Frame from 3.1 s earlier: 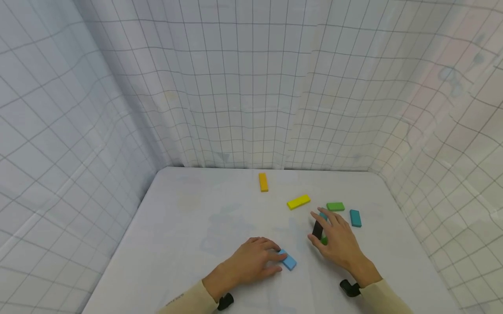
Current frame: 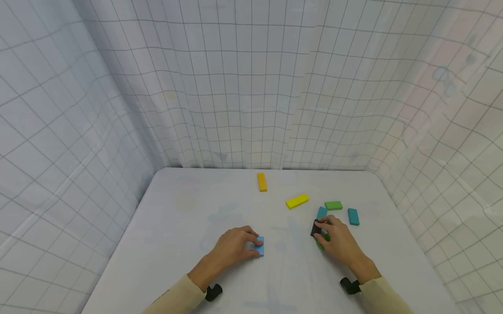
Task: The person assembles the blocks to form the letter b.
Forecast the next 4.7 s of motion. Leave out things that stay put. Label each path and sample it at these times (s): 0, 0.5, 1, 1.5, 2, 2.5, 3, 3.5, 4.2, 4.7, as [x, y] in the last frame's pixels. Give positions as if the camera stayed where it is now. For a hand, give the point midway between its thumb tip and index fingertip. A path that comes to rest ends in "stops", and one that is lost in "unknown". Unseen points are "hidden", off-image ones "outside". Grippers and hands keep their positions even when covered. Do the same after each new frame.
black block: [316, 228] [316, 228] [315, 227] [312, 229] [308, 230] [305, 229] [300, 227] [291, 226] [280, 224] [276, 224]
right hand: [307, 230] [307, 230] [306, 229] [303, 230] [298, 231] [294, 231] [290, 230] [281, 227] [272, 228] [268, 226]

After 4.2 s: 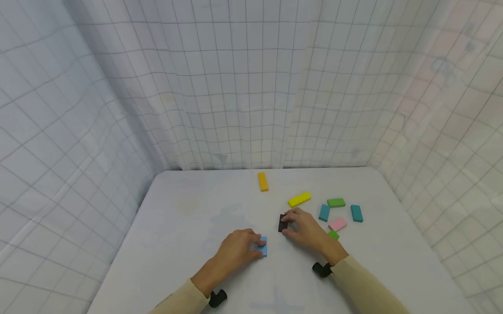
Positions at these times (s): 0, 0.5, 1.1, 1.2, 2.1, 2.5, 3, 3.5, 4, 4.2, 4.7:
black block: [283, 223] [279, 223] [274, 223] [273, 223] [266, 225] [262, 226] stops
right hand: [275, 227] [271, 226] [266, 225] [265, 226] [258, 227] [255, 228] [254, 229] stops

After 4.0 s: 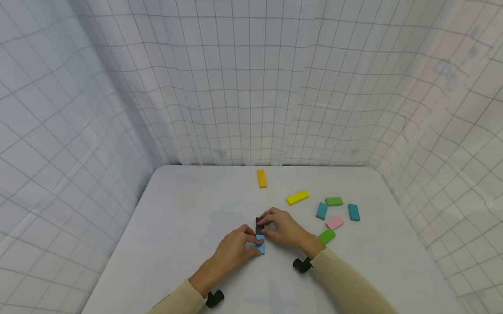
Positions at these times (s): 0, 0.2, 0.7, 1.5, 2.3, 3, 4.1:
right hand: [253, 228] [253, 228] [253, 229] [267, 216] [279, 207] [286, 200] [285, 200]

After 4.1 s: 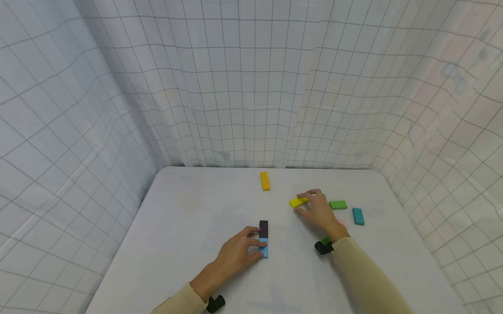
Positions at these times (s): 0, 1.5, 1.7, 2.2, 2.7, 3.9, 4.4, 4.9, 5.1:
long yellow block: [300, 201] [300, 201] [299, 200] [290, 203] [281, 208] [275, 208] [272, 207] stops
right hand: [289, 203] [288, 203] [286, 202] [278, 204] [270, 211] [264, 211] stops

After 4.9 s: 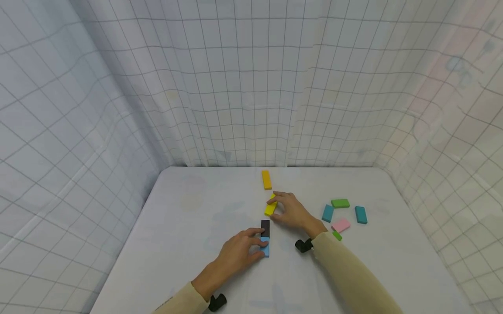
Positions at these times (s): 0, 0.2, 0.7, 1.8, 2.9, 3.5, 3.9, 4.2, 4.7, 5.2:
right hand: [262, 210] [262, 210] [262, 210] [260, 211] [256, 212] [257, 213] [256, 213] [257, 213] [256, 208] [260, 198]

